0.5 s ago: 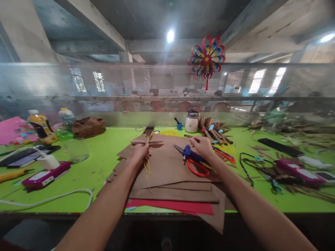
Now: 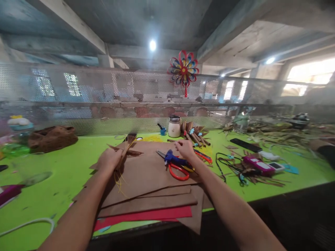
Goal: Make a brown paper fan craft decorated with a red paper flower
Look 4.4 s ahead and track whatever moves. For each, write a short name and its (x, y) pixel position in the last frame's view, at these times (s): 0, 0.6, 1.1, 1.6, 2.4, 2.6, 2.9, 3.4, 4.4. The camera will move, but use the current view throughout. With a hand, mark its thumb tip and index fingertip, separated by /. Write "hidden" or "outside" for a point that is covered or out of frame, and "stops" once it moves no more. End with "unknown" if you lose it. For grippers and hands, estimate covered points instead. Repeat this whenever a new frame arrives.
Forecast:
brown paper fan tied with yellow string: (125, 151) (129, 150) (129, 150) (129, 150) (130, 158) (129, 164) (128, 160) (136, 158) hidden
left hand: (123, 148)/(120, 154) (154, 148)/(155, 152) (156, 164)/(154, 168) (153, 170)/(157, 171) (100, 200)/(106, 195) (100, 187)/(105, 183) (122, 166)/(124, 168) (122, 170)/(124, 171) unknown
right hand: (176, 143)/(174, 147) (172, 147)/(172, 153) (172, 148)/(170, 152) (162, 155)/(162, 155) (137, 155)/(139, 160) (130, 157)/(132, 160) (130, 160)/(130, 165) (132, 184)/(132, 186) (134, 190)/(133, 187)

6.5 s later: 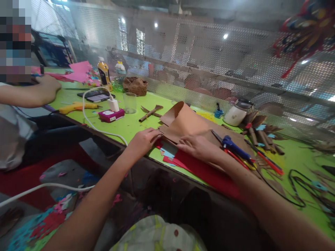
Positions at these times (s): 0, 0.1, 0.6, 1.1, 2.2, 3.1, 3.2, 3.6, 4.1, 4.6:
stack of brown paper sheets: (189, 130) (189, 129) (196, 128) (197, 128) (198, 130) (199, 149) stops
red paper strip: hidden hidden (159, 140) (159, 142) (156, 139) (203, 130) (203, 131) (203, 124) (205, 123) (206, 127)
left hand: (160, 137)/(162, 135) (162, 134)/(164, 132) (159, 138)/(159, 132) (155, 148)/(159, 138) (141, 135)/(142, 133) (200, 114)/(201, 104) (201, 117)/(202, 108) (199, 120)/(196, 106) (209, 126)/(210, 128) (208, 125)/(211, 134)
right hand: (181, 145)/(181, 144) (182, 147)/(180, 141) (194, 137)/(189, 138) stops

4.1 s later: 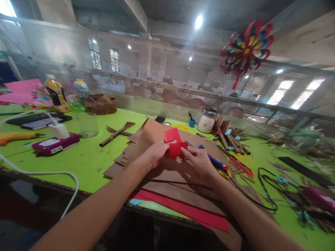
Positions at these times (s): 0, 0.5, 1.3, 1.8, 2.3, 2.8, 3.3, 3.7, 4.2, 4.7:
left hand: (178, 144)/(180, 146) (177, 142)/(183, 152) (184, 152)/(185, 156) (181, 150)/(185, 155) (183, 151)/(185, 157) (185, 158)/(185, 161) (185, 159)/(184, 162) (184, 159)/(183, 161) (185, 158)/(183, 161) (184, 157)/(184, 158)
right hand: (182, 151)/(180, 158) (182, 154)/(180, 158) (182, 152)/(184, 158) (186, 148)/(185, 151) (184, 152)/(186, 157) stops

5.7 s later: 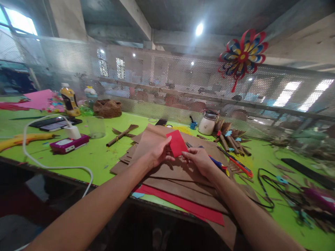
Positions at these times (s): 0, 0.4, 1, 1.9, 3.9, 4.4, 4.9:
red paper strip: (176, 143) (176, 143) (177, 143) (181, 145) (177, 160) (180, 161) (181, 162)
left hand: (172, 138)/(180, 147) (177, 143)/(183, 150) (181, 150)/(181, 151) unknown
right hand: (182, 153)/(181, 156) (182, 153)/(181, 156) (182, 152)/(182, 157) (186, 153)/(185, 149) (178, 177)/(176, 179) (181, 178)/(177, 181) (187, 184)/(181, 188)

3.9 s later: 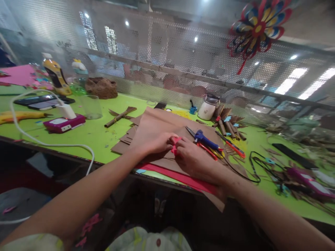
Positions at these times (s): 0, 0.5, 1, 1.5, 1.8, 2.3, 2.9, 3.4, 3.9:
stack of brown paper sheets: (169, 143) (169, 143) (169, 143) (169, 143) (169, 143) (169, 143) (169, 143) (167, 141) (169, 135)
red paper strip: (176, 142) (179, 142) (180, 144) (180, 146) (180, 146) (183, 144) (166, 123) (128, 165) (139, 155)
small red paper square: hidden hidden (178, 153) (188, 166) (198, 164) (194, 143) (185, 146) hidden hidden
left hand: (175, 147)/(181, 142) (177, 148)/(178, 149) (176, 149)/(179, 148) (176, 148)/(180, 147) (177, 148)/(180, 149) (181, 151)/(179, 140) (162, 125)/(170, 113) (121, 170)/(126, 161) (139, 158)/(141, 149)
right hand: (177, 157)/(175, 158) (180, 158)/(176, 160) (185, 163)/(179, 166) (200, 179)/(189, 178) (205, 169)/(199, 165) (192, 143)/(190, 135) (182, 157)/(179, 151) (163, 157)/(165, 159) (165, 150)/(167, 156)

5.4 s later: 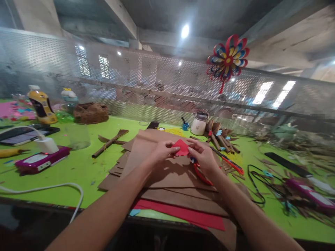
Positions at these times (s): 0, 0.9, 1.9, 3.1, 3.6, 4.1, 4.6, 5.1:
small red paper square: (181, 148) (186, 155) (186, 152) (185, 151) (185, 150) (186, 156) (185, 160) (184, 151)
left hand: (183, 149)/(180, 150) (189, 161)/(189, 160) (189, 156)/(186, 159) (188, 157)/(187, 159) (186, 155)/(184, 156) (185, 160)/(184, 160) (188, 165)/(187, 167) (187, 156)/(189, 158)
right hand: (189, 150)/(186, 141) (189, 156)/(189, 155) (188, 153)/(189, 150) (186, 154)/(187, 159) (188, 152)/(189, 159) (193, 161)/(187, 156) (191, 162)/(189, 164) (190, 156)/(188, 157)

